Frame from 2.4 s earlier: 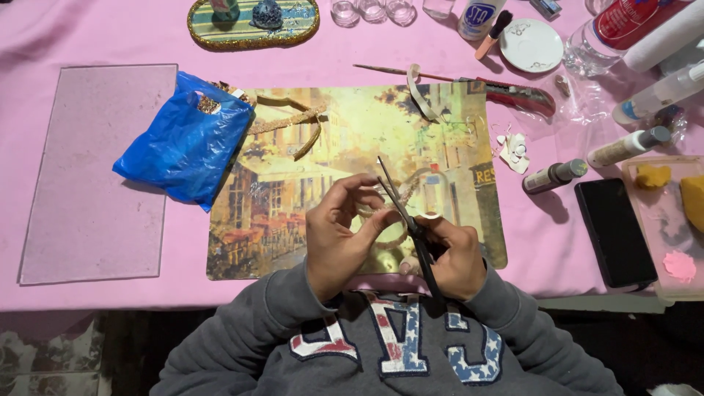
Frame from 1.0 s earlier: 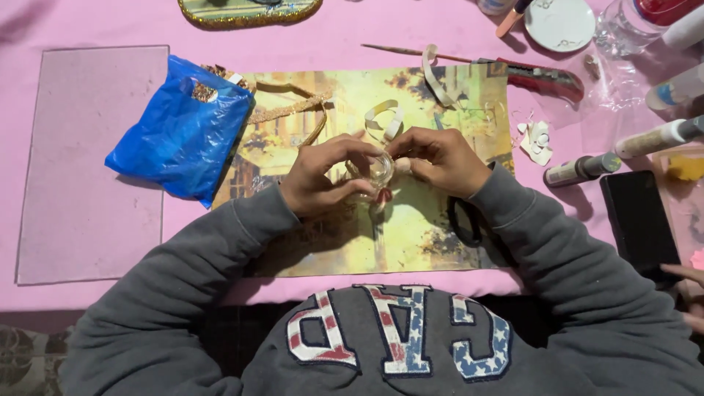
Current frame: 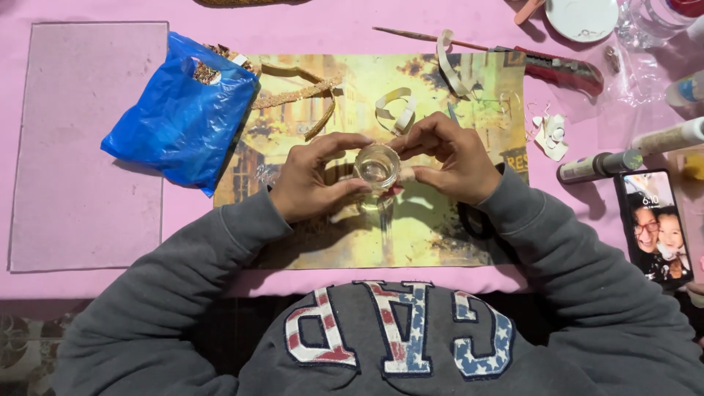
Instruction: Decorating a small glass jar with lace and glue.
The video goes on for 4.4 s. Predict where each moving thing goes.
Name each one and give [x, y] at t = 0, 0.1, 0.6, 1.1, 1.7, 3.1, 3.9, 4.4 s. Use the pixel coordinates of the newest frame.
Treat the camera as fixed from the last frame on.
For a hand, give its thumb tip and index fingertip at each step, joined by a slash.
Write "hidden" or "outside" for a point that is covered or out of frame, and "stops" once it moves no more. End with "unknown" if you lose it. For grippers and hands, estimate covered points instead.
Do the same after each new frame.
left hand: [371, 186]/[369, 137] [372, 188]/[369, 139] [379, 189]/[373, 130] [381, 195]/[370, 136] [381, 192]/[369, 136] [355, 181]/[345, 135] [306, 129]/[304, 134] [365, 328]/[407, 214]
right hand: [401, 175]/[411, 136] [402, 176]/[412, 138] [402, 177]/[410, 129] [399, 180]/[407, 131] [403, 175]/[408, 128] [405, 177]/[409, 135] [422, 209]/[437, 171] [420, 323]/[373, 297]

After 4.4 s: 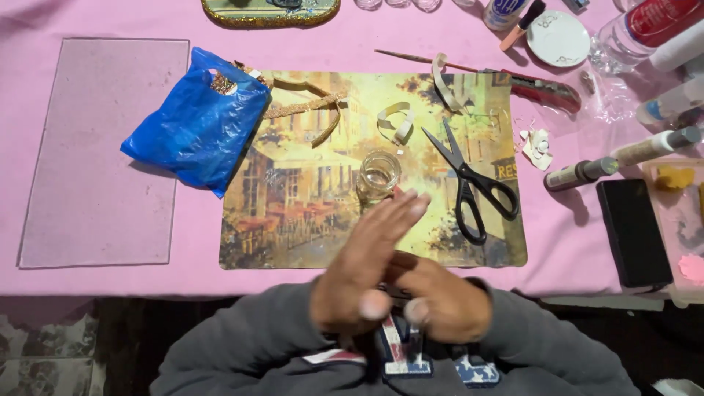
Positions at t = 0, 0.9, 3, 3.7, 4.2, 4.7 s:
left hand: [375, 309]/[411, 210] [327, 280]/[374, 174] [352, 370]/[339, 268] [315, 327]/[284, 229] [338, 363]/[327, 268] [361, 392]/[384, 290]
right hand: [425, 308]/[377, 295] [517, 273]/[463, 132] [362, 376]/[360, 202] [348, 341]/[269, 246] outside/[304, 277] [421, 370]/[418, 259]

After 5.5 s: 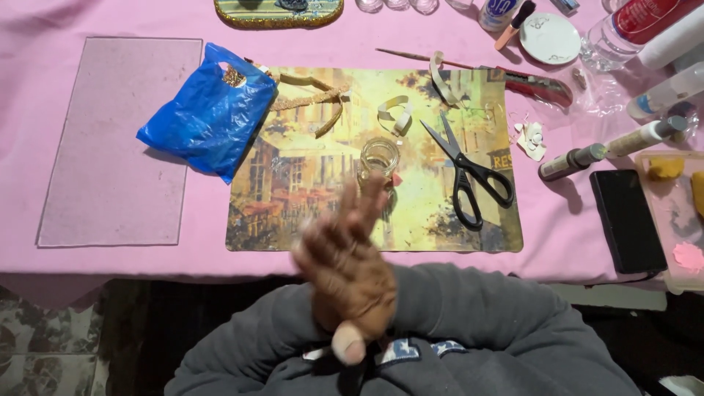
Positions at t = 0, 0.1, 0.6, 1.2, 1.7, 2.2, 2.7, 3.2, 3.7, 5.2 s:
small glass jar with lace trim: [378, 161] [378, 161] [378, 161] [378, 161] [392, 47] [391, 47] [394, 49] [391, 49] [387, 48] [385, 41]
left hand: [427, 373]/[443, 254] [428, 370]/[441, 258] [311, 317]/[309, 180] [372, 165]/[374, 102] [380, 146]/[378, 101] [384, 143]/[380, 101] [384, 145]/[381, 102] [382, 149]/[378, 100] [374, 143]/[364, 112] [375, 139]/[376, 100]
right hand: [349, 359]/[305, 248] [363, 323]/[344, 196] [365, 297]/[316, 230] [405, 147]/[395, 102] [401, 139]/[393, 103] [398, 137]/[395, 104] [399, 141]/[394, 104] [400, 135]/[393, 108] [402, 131]/[396, 112] [398, 124]/[387, 108]

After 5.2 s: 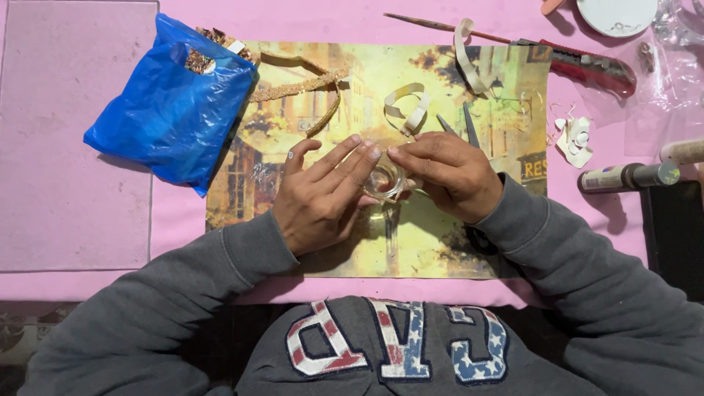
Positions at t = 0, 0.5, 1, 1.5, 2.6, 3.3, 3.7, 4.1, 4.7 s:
left hand: [377, 195]/[380, 152] [382, 210]/[373, 152] [384, 205]/[377, 153] [386, 203]/[377, 149] [392, 207]/[372, 141] [382, 206]/[378, 187] [384, 206]/[377, 188] [384, 203]/[376, 182] [383, 202]/[361, 150]
right hand: [406, 178]/[393, 156] [405, 183]/[396, 153] [403, 181]/[397, 152] [406, 182]/[408, 161] [402, 188]/[403, 162] [396, 190]/[404, 162] [397, 190]/[405, 160] [393, 192]/[401, 160] [393, 191]/[399, 159]

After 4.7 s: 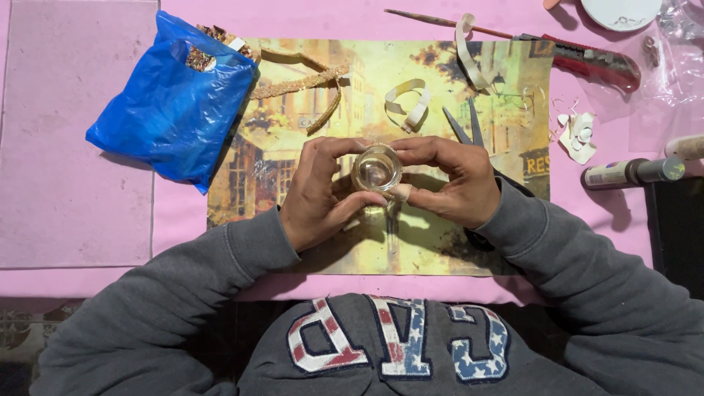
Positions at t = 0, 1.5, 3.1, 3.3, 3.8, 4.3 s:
small glass jar with lace trim: [376, 174] [378, 190] stops
black-handled scissors: [477, 144] [477, 144] [477, 144] [477, 144] [474, 184] [478, 204]
left hand: [383, 200]/[360, 148] [265, 253]/[289, 260] [325, 305]/[400, 251] [427, 369]/[449, 305] [382, 233]/[400, 136] [391, 209]/[402, 139]
right hand: [393, 189]/[398, 157] [488, 188]/[475, 202] outside/[309, 343] [457, 318]/[464, 194] [457, 220]/[487, 181] [484, 232]/[494, 204]

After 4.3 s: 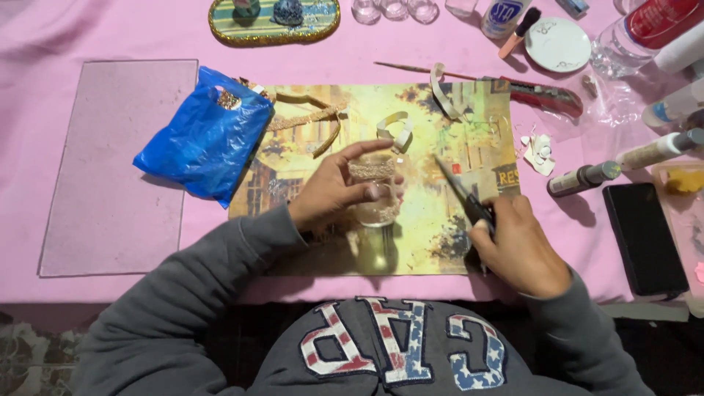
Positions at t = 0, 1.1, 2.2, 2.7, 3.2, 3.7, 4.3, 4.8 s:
small glass jar with lace trim: [375, 189] [359, 186] [379, 191] stops
black-handled scissors: [471, 205] [451, 187] [421, 217] [427, 214] [423, 215] [422, 212] [421, 216] [423, 218]
left hand: [385, 197]/[392, 135] [354, 164]/[367, 147] [404, 200]/[391, 167] [405, 197]/[387, 165] [411, 200]/[389, 166] [412, 201]/[391, 168] [403, 201]/[384, 169] [408, 204]/[387, 168]
right hand: [479, 231]/[487, 203] [439, 243]/[437, 187] [399, 266]/[414, 216] [410, 269]/[414, 228] [414, 272]/[421, 223] [422, 271]/[428, 221] [423, 278]/[429, 225] [430, 278]/[428, 225]

